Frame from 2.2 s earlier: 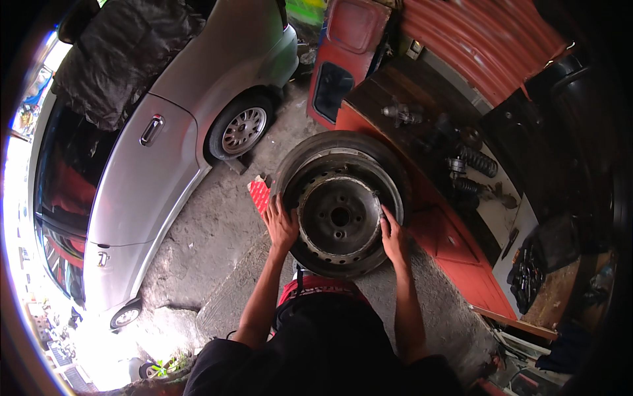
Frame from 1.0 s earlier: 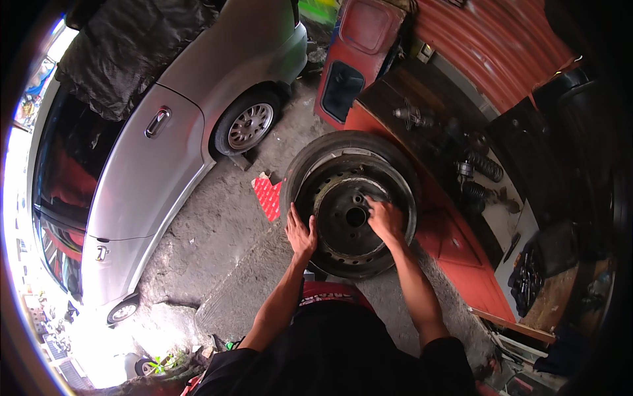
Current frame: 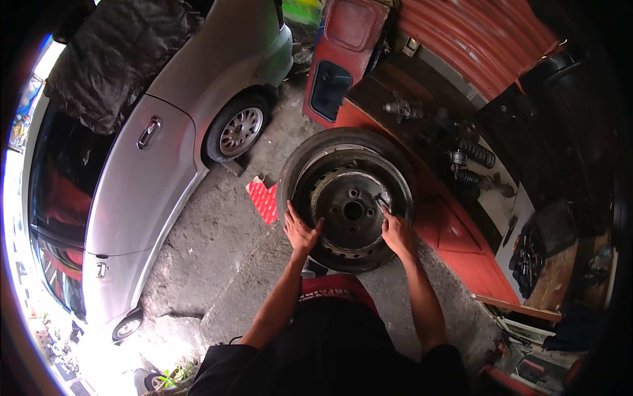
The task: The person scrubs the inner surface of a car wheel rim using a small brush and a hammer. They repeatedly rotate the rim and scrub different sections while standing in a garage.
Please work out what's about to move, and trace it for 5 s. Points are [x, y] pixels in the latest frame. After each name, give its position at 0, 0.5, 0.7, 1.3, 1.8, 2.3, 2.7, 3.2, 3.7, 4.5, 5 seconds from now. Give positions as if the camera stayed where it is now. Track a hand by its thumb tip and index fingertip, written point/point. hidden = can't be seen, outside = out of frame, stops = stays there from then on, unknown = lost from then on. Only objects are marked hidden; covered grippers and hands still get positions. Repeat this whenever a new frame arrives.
small metal brush: [381, 203] [355, 189] [372, 190] [349, 189] [341, 187] [351, 187] [352, 186] [363, 186] [354, 187] [362, 184] [350, 189]
left hand: [323, 219]/[286, 201] [323, 228]/[287, 216] [321, 230]/[284, 220] [325, 228]/[289, 217] [324, 227]/[286, 216] [322, 226]/[284, 216] [323, 226]/[285, 215] [323, 228]/[281, 219] [325, 227]/[286, 216] stops
right hand: [384, 221]/[383, 207] [365, 213]/[358, 189] [381, 215]/[373, 191] [360, 210]/[350, 189] [354, 203]/[342, 185] [363, 200]/[351, 187] [364, 196]/[353, 187] [371, 190]/[362, 183] [364, 194]/[355, 188] [370, 193]/[361, 182] [362, 199]/[353, 188]

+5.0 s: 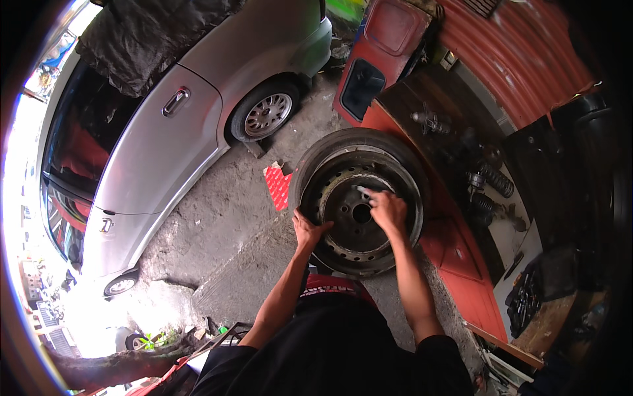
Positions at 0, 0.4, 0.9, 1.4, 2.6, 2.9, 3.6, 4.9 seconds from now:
small metal brush: [364, 191] [361, 190] [353, 189] [362, 188] [365, 181] [354, 183] [375, 190] [373, 189]

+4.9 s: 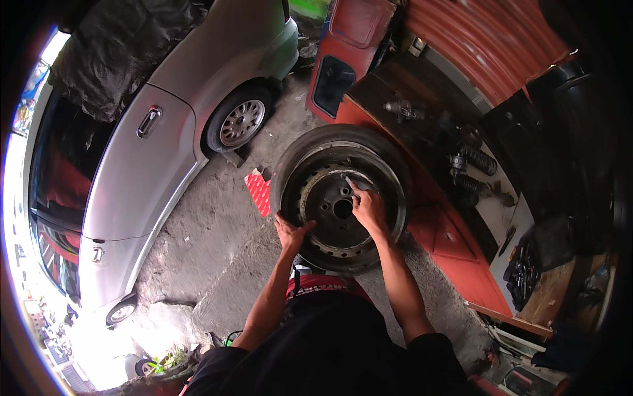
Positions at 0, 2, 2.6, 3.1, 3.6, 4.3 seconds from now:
small metal brush: [351, 183] [371, 189] [351, 186] [348, 182] [374, 188] [363, 185]
right hand: [357, 197]/[353, 182] [368, 203]/[366, 186] [358, 202]/[354, 186] [352, 197]/[352, 184] [375, 209]/[375, 191] [372, 196]/[367, 184]

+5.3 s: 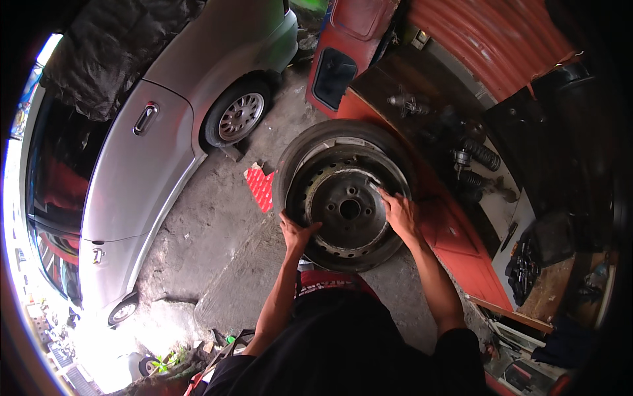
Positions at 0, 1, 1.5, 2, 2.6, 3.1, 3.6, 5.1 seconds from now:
small metal brush: [376, 187] [353, 184] [354, 187] [354, 191] [357, 194] [360, 192] [365, 189] [385, 198]
right hand: [382, 200]/[378, 188] [364, 196]/[359, 185] [364, 197]/[360, 188] [356, 200]/[357, 191] [362, 202]/[362, 195] [364, 200]/[365, 192] [369, 203]/[369, 192] [384, 218]/[387, 205]

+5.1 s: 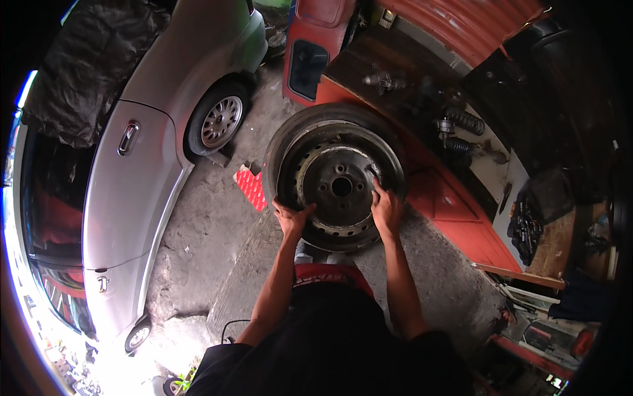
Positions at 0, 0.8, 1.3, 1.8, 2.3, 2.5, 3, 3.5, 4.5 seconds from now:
small metal brush: [372, 174] [384, 205] [377, 202] [373, 188] [368, 177] [376, 198] [374, 200] [371, 192] [355, 175]
left hand: [315, 208]/[274, 196] [310, 208]/[270, 193] [303, 201]/[274, 170] [305, 204]/[277, 172] [306, 202]/[283, 164] [306, 204]/[285, 165] [306, 205]/[286, 168] [306, 205]/[287, 171] [309, 213]/[265, 204]
right hand: [374, 194]/[375, 181] [384, 220]/[387, 207] [374, 224]/[380, 203] [376, 206]/[376, 190] [367, 195]/[370, 179] [371, 209]/[375, 196] [370, 206]/[374, 197] [367, 204]/[369, 196] [356, 183]/[353, 175]

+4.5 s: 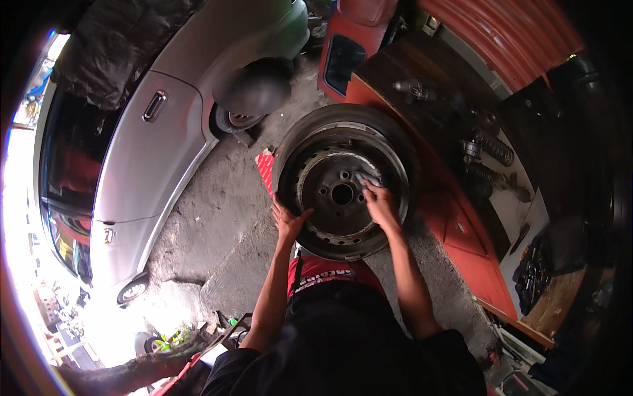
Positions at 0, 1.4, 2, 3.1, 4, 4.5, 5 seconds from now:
small metal brush: [366, 182] [359, 177] [349, 175] [342, 172] [336, 176] [332, 179] [375, 183]
left hand: [313, 210]/[273, 192] [317, 210]/[276, 190] [317, 209]/[276, 189] [316, 203]/[278, 175] [311, 208]/[282, 174] stops
right hand: [365, 191]/[365, 182] [362, 185]/[359, 178] [357, 182]/[356, 176] [349, 178]/[345, 171] [351, 175]/[350, 173] [343, 179]/[342, 176] [377, 190]/[377, 186]

